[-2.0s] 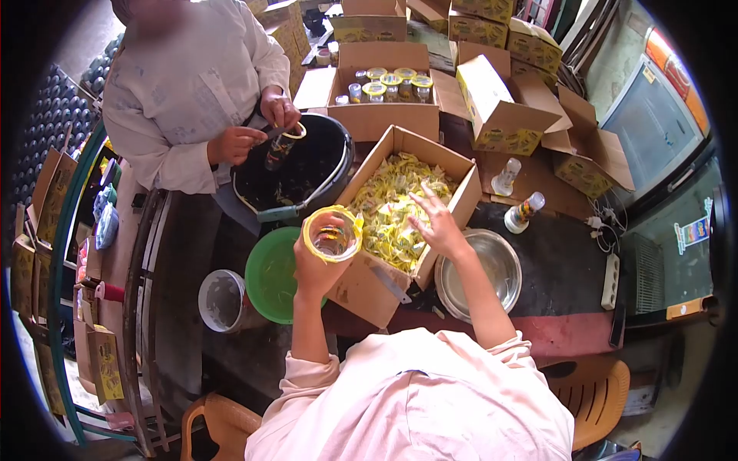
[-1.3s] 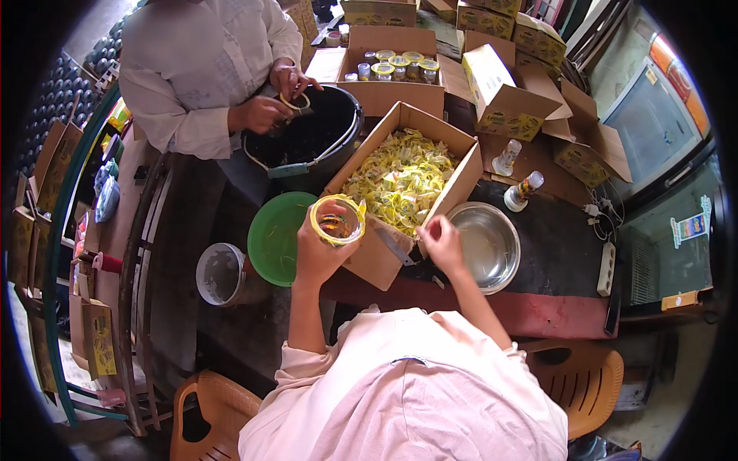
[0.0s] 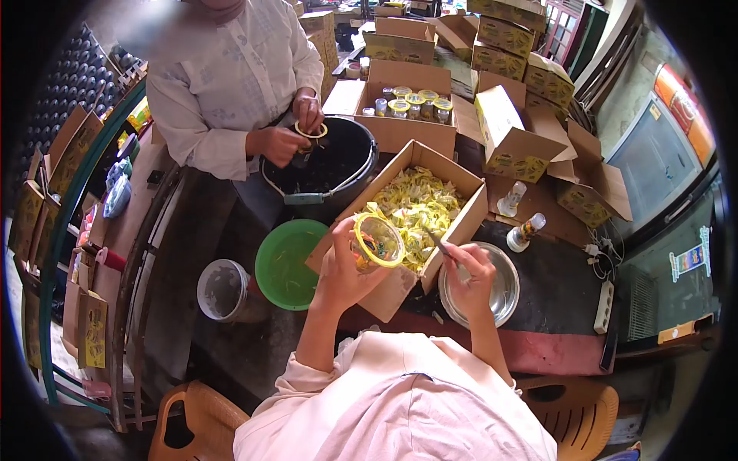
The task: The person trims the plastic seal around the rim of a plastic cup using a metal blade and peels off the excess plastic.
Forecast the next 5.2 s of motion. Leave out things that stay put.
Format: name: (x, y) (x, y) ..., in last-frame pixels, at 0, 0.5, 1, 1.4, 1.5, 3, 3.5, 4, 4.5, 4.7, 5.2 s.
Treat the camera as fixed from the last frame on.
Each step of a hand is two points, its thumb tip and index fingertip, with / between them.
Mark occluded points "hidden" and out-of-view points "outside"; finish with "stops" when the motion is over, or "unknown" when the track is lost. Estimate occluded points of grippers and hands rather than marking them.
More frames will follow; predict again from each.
clear plastic cup with yellow rim: (375, 242) (382, 231) (385, 232) (388, 232) (390, 231) (388, 233) (392, 233) (390, 233) (390, 235) stops
flat metal blade: (437, 243) (405, 241) (404, 242) (405, 238) (406, 237) (403, 238) stops
left hand: (385, 262)/(355, 218) (397, 252)/(368, 207) (389, 256)/(369, 210) (394, 258)/(374, 210) (394, 257)/(374, 208) (402, 255)/(374, 206) (402, 251)/(383, 207) (405, 253)/(382, 207) (405, 255)/(381, 207) (407, 257)/(384, 209) (407, 260)/(386, 212)
right hand: (447, 258)/(447, 250) (435, 252)/(424, 241) (433, 257)/(422, 244) (429, 257)/(420, 239) (430, 255)/(421, 238) (428, 251)/(420, 241) (428, 251)/(419, 238) (424, 249)/(416, 238) (430, 250)/(423, 241) stops

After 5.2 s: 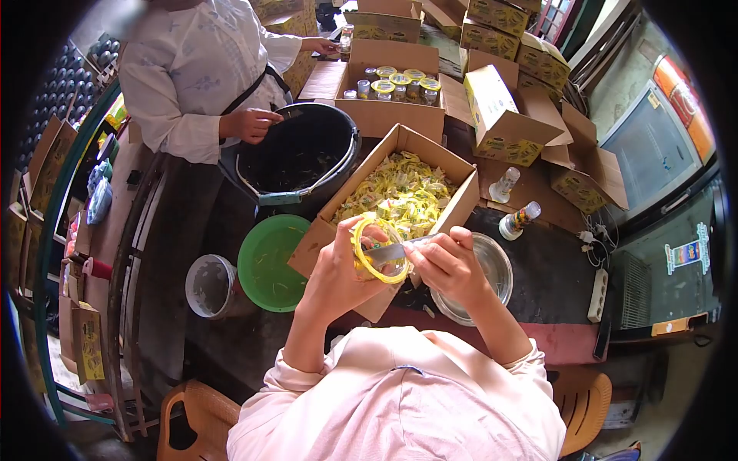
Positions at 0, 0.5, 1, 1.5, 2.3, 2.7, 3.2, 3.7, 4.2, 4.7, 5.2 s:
clear plastic cup with yellow rim: (377, 250) (381, 252) (391, 258) (383, 257) (388, 249) (383, 254) (369, 262) (373, 243) (379, 238) (370, 255) (353, 268)
flat metal blade: (391, 252) (393, 253) (399, 249) (398, 253) (412, 247) (441, 238) (419, 255) (398, 270) stops
left hand: (393, 271)/(367, 220) (397, 274)/(371, 221) (404, 286)/(387, 226) (395, 286)/(382, 223) (402, 279)/(392, 220) (395, 269)/(382, 218) (380, 273)/(366, 222) (378, 260)/(371, 213) (377, 259)/(376, 213) (370, 284)/(377, 236) (353, 305)/(362, 237)
right hand: (415, 264)/(409, 253) (415, 261)/(411, 253) (423, 257)/(415, 247) (427, 257)/(420, 249) (439, 250)/(435, 247) (464, 244)/(459, 244) (398, 288)/(398, 274) (409, 237)/(419, 227) (390, 229)/(398, 228) (427, 201)/(428, 199) (413, 231)/(409, 220)

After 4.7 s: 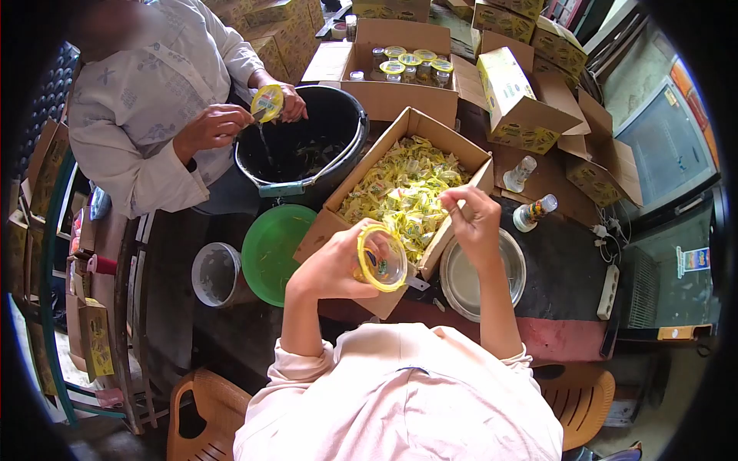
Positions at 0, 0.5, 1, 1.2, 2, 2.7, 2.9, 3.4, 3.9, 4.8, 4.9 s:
clear plastic cup with yellow rim: (379, 258) (361, 276) (333, 250) (336, 254) (367, 251) (382, 255) (386, 258) (395, 262) (397, 264) (398, 270) (398, 270)
flat metal blade: (414, 282) (414, 282) (414, 282) (403, 280) (459, 254) (398, 280) (405, 283) (415, 274) (415, 269) (413, 273) (413, 277)
left hand: (380, 290)/(388, 238) (361, 317)/(371, 241) (352, 282)/(338, 221) (355, 287)/(337, 222) (380, 290)/(378, 228) (400, 279)/(378, 235) (403, 282)/(381, 238) (403, 288)/(389, 240) (406, 294)/(392, 237) (402, 302)/(405, 248) (403, 304)/(407, 250)
right hand: (443, 199)/(444, 197) (426, 226)/(421, 214) (428, 267)/(432, 264) (421, 274)/(433, 274) (453, 265)/(457, 256) (433, 269)/(429, 262) stops

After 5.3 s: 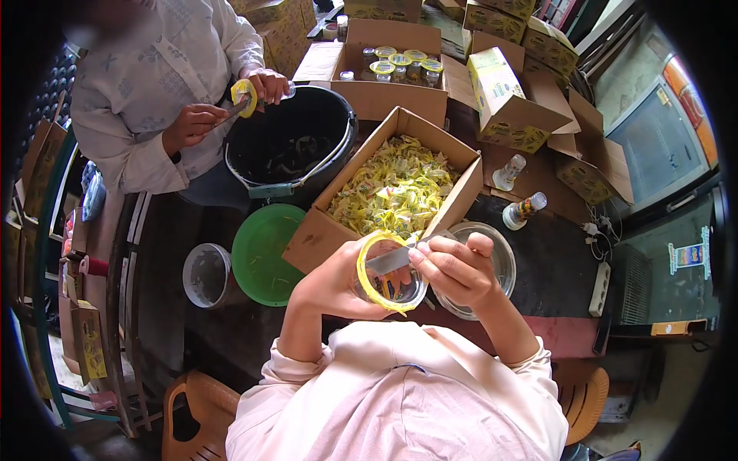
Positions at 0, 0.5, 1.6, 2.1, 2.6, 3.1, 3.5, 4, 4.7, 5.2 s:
clear plastic cup with yellow rim: (390, 273) (387, 271) (394, 289) (402, 275) (417, 227) (404, 233) (405, 236) (407, 249) (386, 246) (383, 252)
flat metal blade: (392, 260) (396, 256) (403, 257) (417, 243) (421, 210) (420, 217) (419, 223) (415, 228) (441, 179) (414, 210)
left hand: (395, 310)/(405, 256) (392, 309)/(411, 263) (358, 284)/(411, 316) (366, 269)/(430, 278) (433, 271)/(418, 196) (417, 264)/(416, 208) (421, 261)/(417, 211) (423, 284)/(426, 240) (391, 287)/(416, 242) (389, 285)/(404, 226)
right hand: (421, 265)/(417, 255) (424, 257)/(420, 247) (425, 257)/(424, 249) (436, 250)/(436, 241) (454, 216)/(451, 215) (452, 225)/(451, 226) (452, 227)/(450, 228) (444, 229)/(446, 236) (456, 186)/(455, 184) (428, 221)/(423, 209)

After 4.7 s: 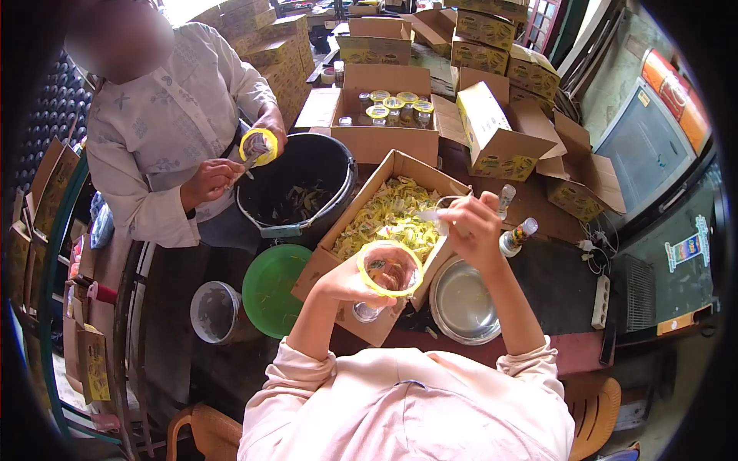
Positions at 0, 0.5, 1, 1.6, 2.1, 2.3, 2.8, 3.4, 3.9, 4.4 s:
clear plastic cup with yellow rim: (385, 275) (383, 281) (358, 275) (333, 284) (318, 259) (299, 248) (291, 244) (297, 242) (307, 241) (307, 244)
flat metal blade: (432, 216) (412, 245) (406, 269) (398, 299) (398, 299) (398, 299) (398, 299) (398, 299) (396, 298) (400, 304)
left hand: (391, 310)/(411, 271) (389, 309)/(399, 258) (372, 308)/(366, 248) (338, 311)/(338, 259) (326, 281)/(315, 238) (321, 264)/(298, 227) (311, 265)/(291, 224) (311, 266)/(292, 220) (307, 254)/(302, 222) (306, 257)/(293, 210)
right hand: (444, 221)/(442, 218) (425, 254)/(420, 244) (392, 302)/(392, 289) (343, 245)/(349, 244) (324, 223)/(333, 226) (349, 205)/(355, 209) (396, 212)/(398, 218) (396, 241)/(403, 223) (407, 301)/(419, 301) (407, 314)/(413, 308)

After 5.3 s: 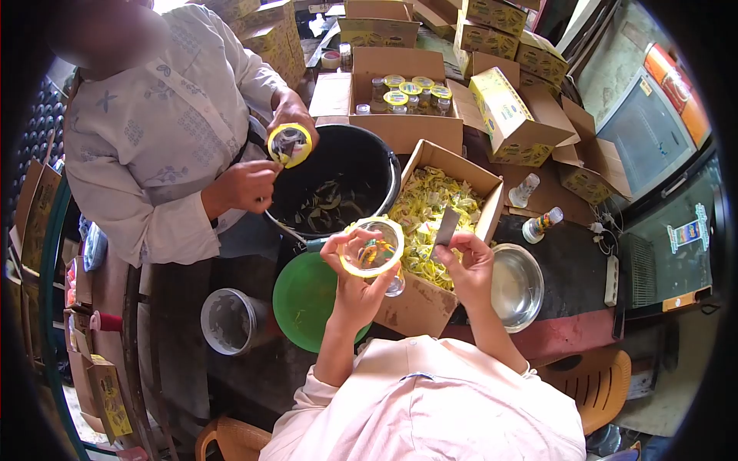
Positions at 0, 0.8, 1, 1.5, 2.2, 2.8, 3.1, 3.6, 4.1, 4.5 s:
clear plastic cup with yellow rim: (374, 251) (378, 242) (384, 247) (392, 249) (399, 254) (408, 258) (410, 253) stops
flat metal blade: (446, 229) (414, 232) (417, 225) (427, 226) (433, 230) (440, 229) (438, 229) (440, 229) (443, 228) (440, 239)
left hand: (395, 266)/(356, 235) (399, 260)/(369, 248) (404, 264)/(369, 253) (403, 272)/(381, 248) (408, 277)/(388, 251) (410, 281)/(421, 256) (426, 281)/(392, 238) (438, 279)/(420, 233) (427, 280)/(414, 231) (429, 279)/(393, 220)
right hand: (438, 250)/(442, 245) (410, 248)/(416, 242) (413, 242)/(419, 237) (424, 244)/(431, 240) (432, 250)/(439, 246) (440, 246)/(446, 243) (441, 247)/(446, 243) (443, 249)/(449, 247) (446, 247)/(452, 244) (452, 251)/(457, 251)

